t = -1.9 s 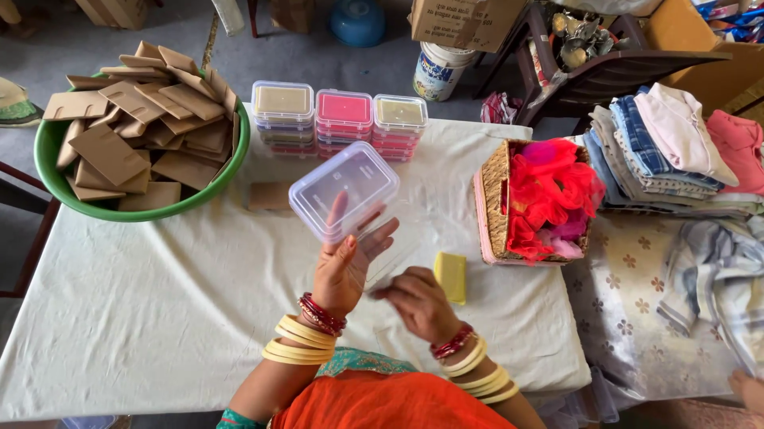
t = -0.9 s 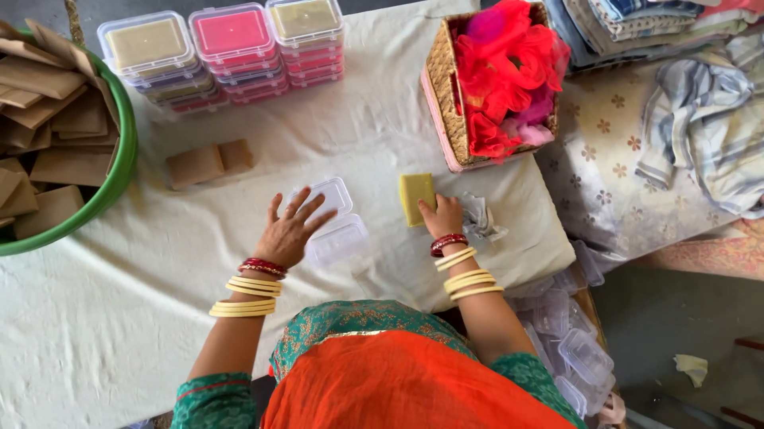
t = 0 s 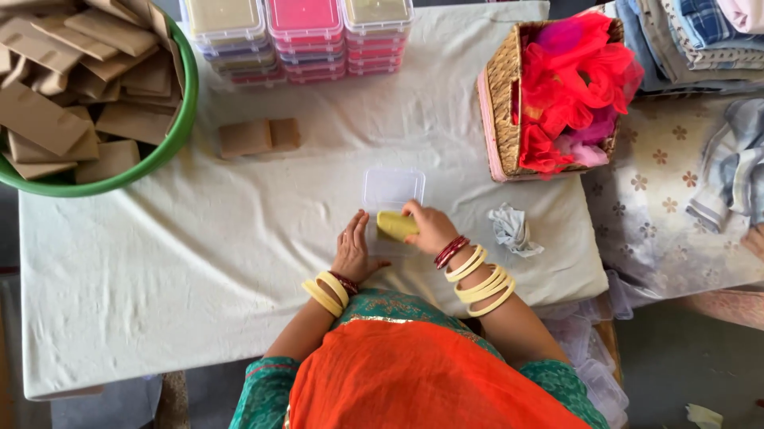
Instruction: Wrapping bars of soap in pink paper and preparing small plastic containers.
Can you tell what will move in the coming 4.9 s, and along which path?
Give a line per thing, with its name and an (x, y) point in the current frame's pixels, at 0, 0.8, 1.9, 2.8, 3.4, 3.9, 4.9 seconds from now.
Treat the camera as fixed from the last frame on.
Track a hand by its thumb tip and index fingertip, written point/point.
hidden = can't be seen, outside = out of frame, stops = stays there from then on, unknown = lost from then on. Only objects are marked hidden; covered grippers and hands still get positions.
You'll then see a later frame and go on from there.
clear plastic container with hinged lid: (393, 226) (392, 236) (397, 244) (349, 252) (368, 172) (399, 64) (411, 38)
yellow soap bar: (396, 224) (391, 236) (397, 244) (351, 251) (370, 171) (399, 64) (411, 37)
left hand: (387, 262)/(365, 214) (383, 261)/(379, 215) (380, 273)/(374, 255) (358, 267)/(348, 246) (294, 221)/(282, 209) (300, 228)/(287, 220) (305, 227)/(292, 217)
right hand: (403, 238)/(407, 211) (406, 235)/(404, 222) (409, 270)/(419, 255) (381, 271)/(377, 238) (401, 193)/(392, 148) (424, 79)/(413, 43) (351, 206)/(343, 183)

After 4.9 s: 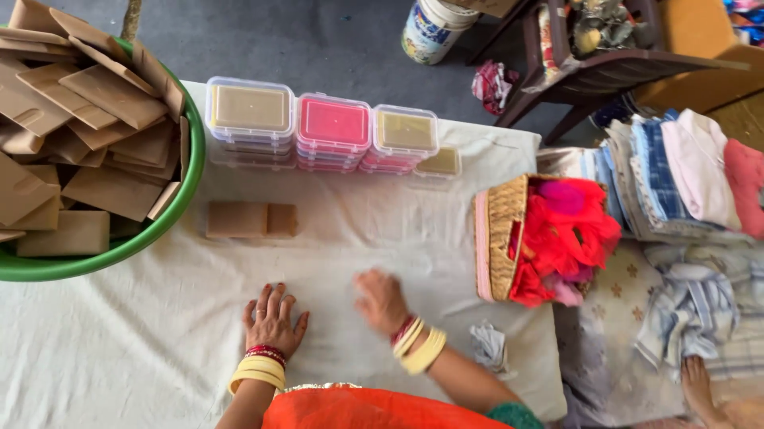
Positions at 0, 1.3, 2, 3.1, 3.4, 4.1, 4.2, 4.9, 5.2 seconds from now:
sheer pink wrapping sheet: hidden hidden hidden (380, 329) (367, 311) (382, 308) (382, 310) (384, 306) (389, 311)
right hand: (359, 301)/(357, 278) (375, 364)/(381, 343) (506, 309)/(520, 294) (424, 358)/(430, 342) (421, 329)/(421, 324) (406, 355)/(409, 345) (406, 349)/(409, 336) (441, 286)/(437, 283) (441, 280)/(442, 274)

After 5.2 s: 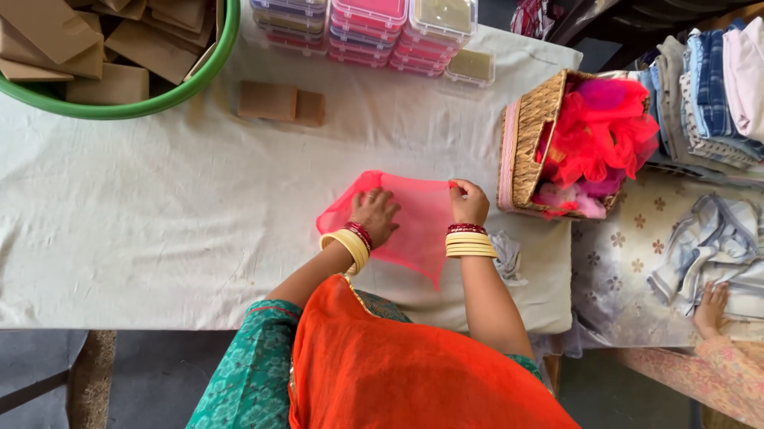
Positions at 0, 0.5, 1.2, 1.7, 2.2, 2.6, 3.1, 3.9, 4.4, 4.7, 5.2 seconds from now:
sheer pink wrapping sheet: (400, 222) (387, 213) (390, 206) (387, 202) (390, 195) (388, 197) (404, 188) stops
pair of brown soap bars: (281, 104) (281, 104) (281, 104) (281, 104) (281, 104) (281, 104) (281, 104) (308, 88) (304, 100) (290, 127) (260, 155)
left hand: (400, 228)/(402, 209) (372, 199)/(377, 179) (382, 200)/(368, 161) (382, 193)/(369, 156) (383, 194)/(369, 155) (381, 192)/(363, 151) (374, 205)/(365, 165) (314, 115)/(310, 78) (309, 132)/(311, 95) (308, 156)/(291, 116) (279, 174)/(256, 143)
right hand: (453, 184)/(454, 179) (390, 208)/(388, 188) (433, 176)/(451, 166) (442, 173)/(454, 165) (440, 158)/(453, 143) (409, 185)/(435, 160) (383, 202)/(400, 170) (453, 221)/(478, 200) (447, 222)/(465, 201) (439, 227)/(455, 204) (417, 238)/(427, 215)

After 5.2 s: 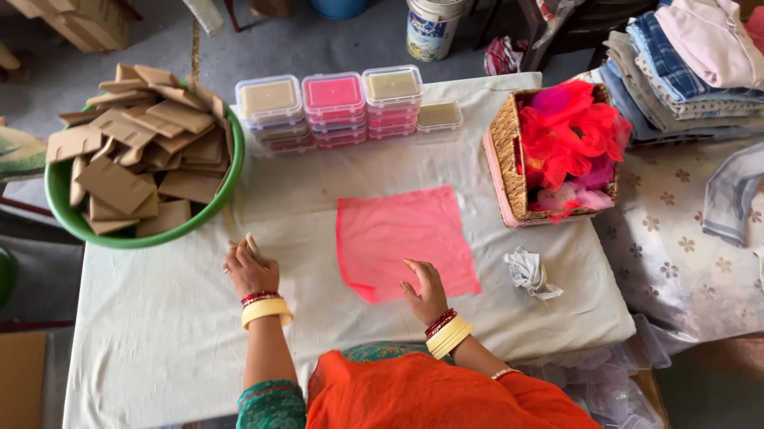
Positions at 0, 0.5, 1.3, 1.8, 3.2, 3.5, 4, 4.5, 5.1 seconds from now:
pair of brown soap bars: (252, 248) (293, 257) (386, 283) (388, 273) (385, 261) (384, 263) (380, 255) (379, 255) (385, 265)
left hand: (274, 259)/(249, 239) (289, 266)/(289, 249) (385, 286)/(393, 268) (368, 266)/(374, 246) (374, 275)/(372, 254) (373, 273)/(370, 255) (368, 267)/(364, 247) (366, 263)/(362, 245) (370, 265)/(364, 261)
right hand: (403, 284)/(405, 261) (392, 287)/(390, 277) (420, 272)/(398, 257) (411, 270)/(405, 256) (411, 271)/(415, 245) (407, 271)/(407, 247) (409, 263)/(411, 244) (410, 259)/(409, 243) (414, 265)/(417, 255)

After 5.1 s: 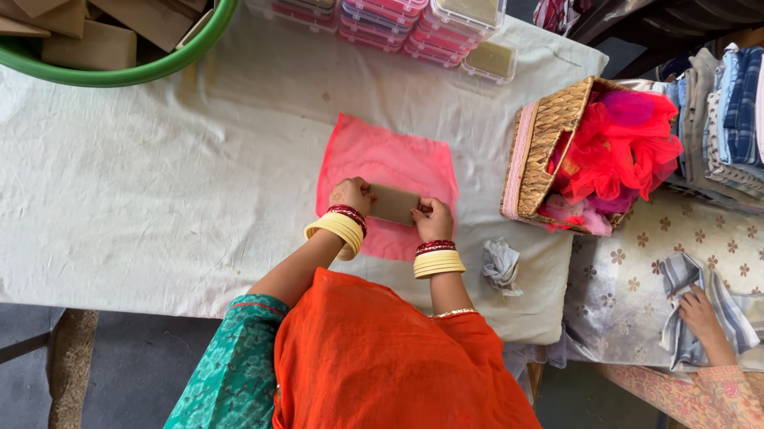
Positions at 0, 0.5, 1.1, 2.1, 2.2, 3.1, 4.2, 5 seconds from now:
sheer pink wrapping sheet: (388, 187) (388, 187) (377, 170) (377, 160) (377, 159) (386, 165) (375, 167) (383, 205)
pair of brown soap bars: (393, 204) (391, 197) (391, 197) (395, 188) (389, 188) hidden hidden (380, 209)
left hand: (371, 195)/(365, 187) (362, 203)/(359, 190) (355, 203)/(352, 200) (388, 230)/(400, 200) (388, 228)/(401, 199) (382, 211)/(397, 178) (380, 216)/(398, 180) (375, 220)/(388, 213)
right hand: (414, 209)/(420, 200) (419, 216)/(424, 209) (423, 216)/(424, 214) (426, 184)/(426, 178) (416, 172)/(421, 159) (441, 168)/(444, 168) (414, 172)/(415, 168) (379, 233)/(379, 223)

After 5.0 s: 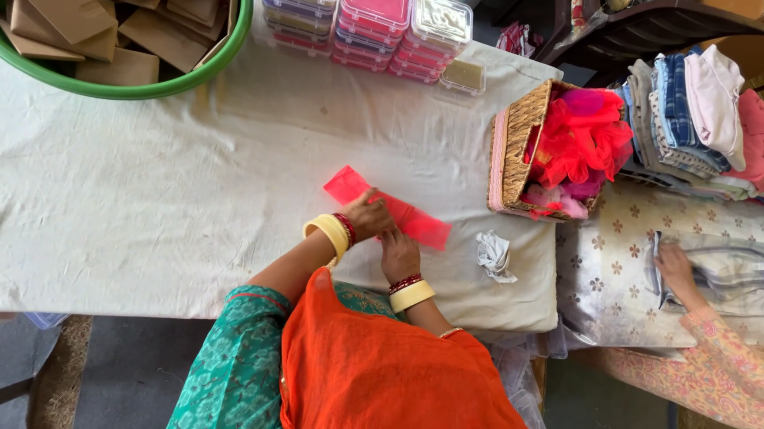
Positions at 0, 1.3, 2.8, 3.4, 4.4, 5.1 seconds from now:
left hand: (380, 225)/(392, 218) (345, 229)/(362, 221) (373, 222)/(368, 208) (363, 221)/(349, 209) (377, 227)/(383, 201) (376, 221)/(382, 208)
right hand: (384, 239)/(383, 229) (446, 250)/(451, 245) (405, 223)/(406, 212) (439, 209)/(446, 195) (385, 233)/(387, 210) (434, 219)/(445, 213)

